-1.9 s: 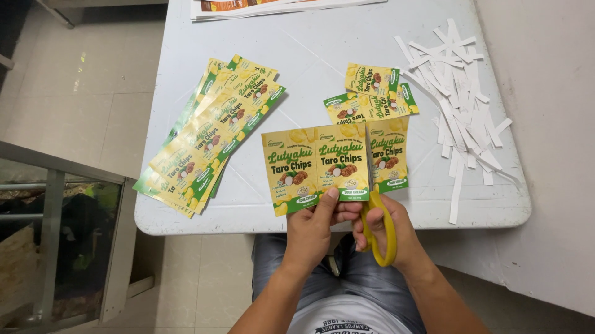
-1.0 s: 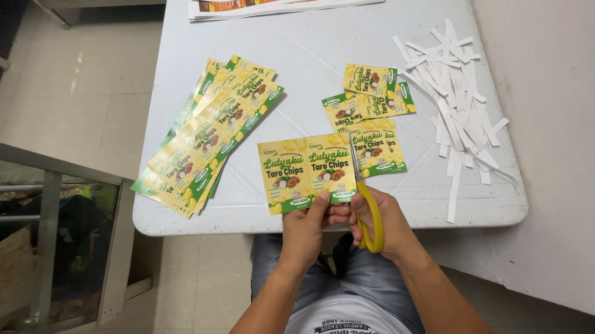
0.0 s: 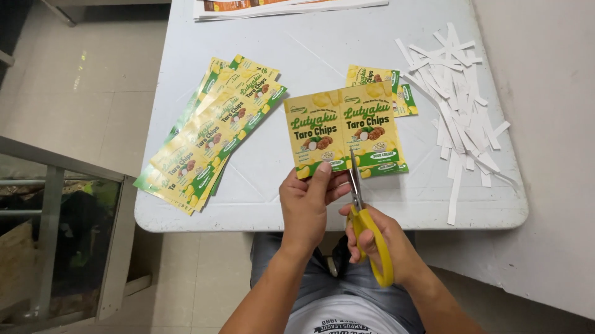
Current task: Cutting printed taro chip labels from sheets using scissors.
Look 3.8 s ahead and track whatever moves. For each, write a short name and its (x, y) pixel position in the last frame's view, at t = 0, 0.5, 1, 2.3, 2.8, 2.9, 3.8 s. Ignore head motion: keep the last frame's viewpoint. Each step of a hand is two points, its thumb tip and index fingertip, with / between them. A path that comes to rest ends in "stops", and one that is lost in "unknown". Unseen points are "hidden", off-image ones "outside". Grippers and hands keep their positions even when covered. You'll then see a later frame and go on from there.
yellow-green taro chips label strip: (342, 130) (347, 133) (346, 133) (347, 135) (353, 145) (354, 145) (355, 153)
left hand: (327, 164)/(330, 166) (331, 167)/(336, 171) (331, 168)/(335, 171) (332, 169)/(337, 168) (338, 178)/(341, 183) (338, 177)/(341, 185) (342, 185)/(345, 177)
right hand: (365, 233)/(339, 217) (363, 229)/(338, 217) (365, 230)/(336, 214) (361, 228)/(340, 215) (365, 227)/(342, 215) (365, 226)/(343, 215) (366, 220)/(346, 218)

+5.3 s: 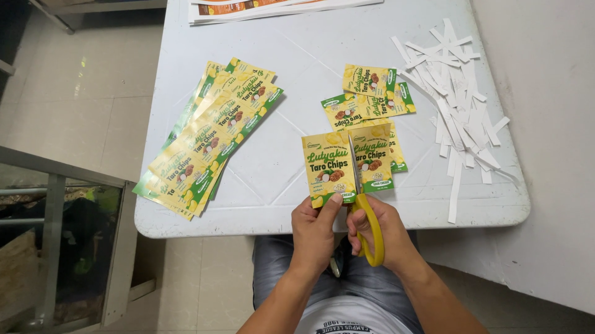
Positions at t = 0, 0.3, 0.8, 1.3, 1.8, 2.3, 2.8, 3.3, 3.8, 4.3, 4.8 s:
yellow-handled scissors: (363, 202) (363, 199) (366, 195) (412, 198) (408, 192) (405, 192) (424, 182) (403, 202) (369, 228) (370, 213) (369, 214)
yellow-green taro chips label strip: (346, 167) (335, 170) (330, 163) (365, 116) stops
yellow-green taro chips label strip: (213, 138) (213, 138) (213, 138) (213, 138) (213, 136) (216, 128) (333, 202) (324, 165) (291, 136) (301, 145) (299, 147)
single taro chips label: (373, 162) (370, 162) (379, 91) stops
left hand: (343, 191)/(344, 196) (347, 198)/(348, 204) (334, 188)/(335, 196) (276, 141)/(255, 129) (202, 156)/(168, 132) (188, 149)/(185, 146) (258, 198)/(273, 195) (330, 190)/(341, 192) (298, 166)/(317, 175) (306, 173)/(323, 186) (307, 176)/(326, 186)
right hand: (350, 204)/(350, 229) (356, 190)/(349, 224) (357, 189)/(350, 217) (410, 196)/(387, 196) (400, 193)/(384, 191) (393, 195)/(382, 193) (384, 181)/(391, 188) (382, 193)/(377, 206) (381, 251)/(344, 225) (376, 234)/(345, 212) (377, 234)/(343, 211)

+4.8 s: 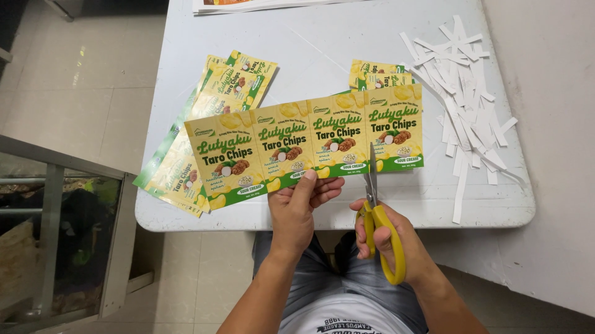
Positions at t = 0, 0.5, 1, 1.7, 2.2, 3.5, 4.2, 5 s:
yellow-handled scissors: (376, 212) (375, 211) (374, 210) (379, 211) (384, 206) (388, 207) (386, 196) (384, 181)
yellow-green taro chips label strip: (307, 143) (309, 144) (309, 143) (315, 145) (323, 155) (325, 166) (320, 169) (299, 173)
left hand: (313, 172)/(332, 183) (314, 172)/(332, 185) (314, 173)/(332, 184) (313, 170)/(318, 173) (319, 179)/(326, 183) (324, 189)/(332, 192) (321, 195)/(327, 197) (320, 197)/(321, 198)
right hand: (384, 233)/(348, 209) (381, 231)/(351, 210) (376, 228)/(353, 211) (382, 228)/(355, 212) (384, 223)/(358, 207) (385, 218)/(360, 208) (379, 198)/(367, 221) (356, 192)/(359, 202)

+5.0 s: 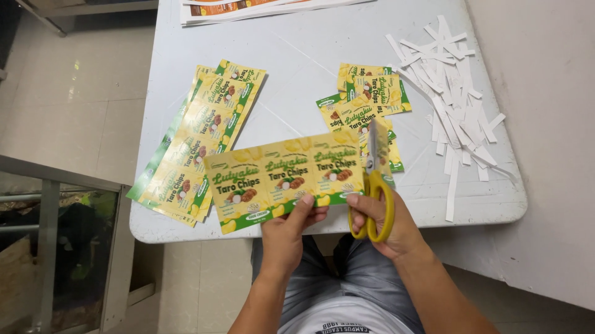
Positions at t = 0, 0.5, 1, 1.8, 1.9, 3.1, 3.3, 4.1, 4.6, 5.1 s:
yellow-handled scissors: (374, 182) (361, 198) (352, 227) (354, 219) (355, 219) (355, 218) (356, 218) (358, 215) (360, 213) (361, 211)
yellow-green taro chips label strip: (288, 178) (268, 159) (307, 142) (307, 146) (307, 146) (308, 146) (308, 147) (317, 158) (321, 165) (321, 168)
left hand: (310, 200)/(313, 201) (274, 184)/(282, 190) (307, 167)/(317, 171) (307, 173)/(317, 175) (307, 173)/(317, 174) (308, 173)/(316, 172) (308, 173)/(317, 173) (315, 182)/(327, 186) (318, 190)/(320, 178) (320, 194)/(319, 177)
right hand: (346, 194)/(350, 203) (381, 202)/(337, 202) (359, 251)/(331, 225) (359, 240)/(332, 218) (359, 240)/(332, 218) (356, 239)/(334, 221) (353, 239)/(335, 221) (359, 237)/(334, 217) stops

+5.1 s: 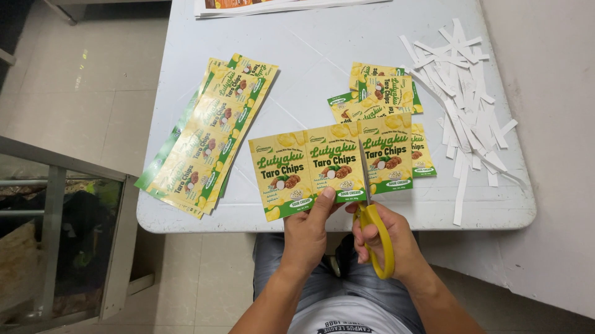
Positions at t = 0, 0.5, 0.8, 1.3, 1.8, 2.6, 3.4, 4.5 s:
yellow-handled scissors: (370, 210) (371, 209) (369, 207) (369, 200) (396, 187) (362, 219) stops
yellow-green taro chips label strip: (332, 165) (325, 175) (322, 175) (314, 180) (336, 177) (347, 137) stops
single taro chips label: hidden (387, 161) (385, 161) (385, 120) (384, 76) stops
left hand: (331, 191)/(329, 174) (332, 197)/(330, 185) (330, 196)/(331, 189) (332, 198)/(332, 189) (324, 206)/(328, 201) (339, 172)/(342, 175) (340, 173)/(341, 175) (340, 175)/(339, 183)
right hand: (369, 231)/(346, 215) (373, 222)/(357, 229) (362, 220)/(354, 220) (357, 213)/(361, 216) (363, 205)/(374, 196) (367, 239)/(341, 220) (368, 235)/(341, 220) (366, 235)/(342, 226)

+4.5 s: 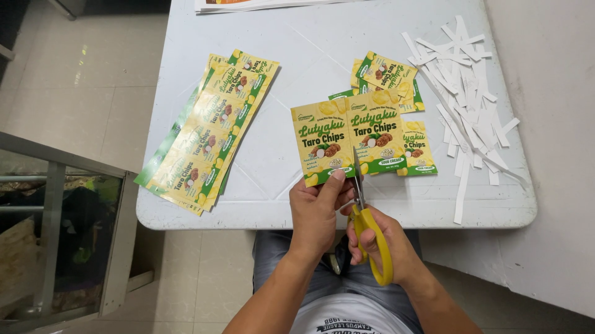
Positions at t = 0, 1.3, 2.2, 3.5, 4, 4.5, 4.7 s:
yellow-handled scissors: (363, 215) (369, 213) (375, 210) (373, 205) (375, 196) (434, 196) (426, 194)
yellow-green taro chips label strip: (349, 137) (359, 150) (362, 166) (347, 170) (333, 166) (382, 126) (382, 126)
single taro chips label: hidden hidden (397, 160) (389, 162) (407, 102) stops
left hand: (341, 172)/(340, 180) (327, 170)/(337, 176) (335, 182)/(346, 180) (334, 185)/(344, 185) (331, 176)/(334, 182) (277, 129)/(244, 108) (228, 153)/(191, 147)
right hand: (367, 233)/(342, 224) (372, 231)/(345, 214) (377, 230)/(354, 223) (368, 213)/(353, 216) (371, 195)/(362, 214) (425, 201)/(408, 192) (417, 201)/(401, 197)

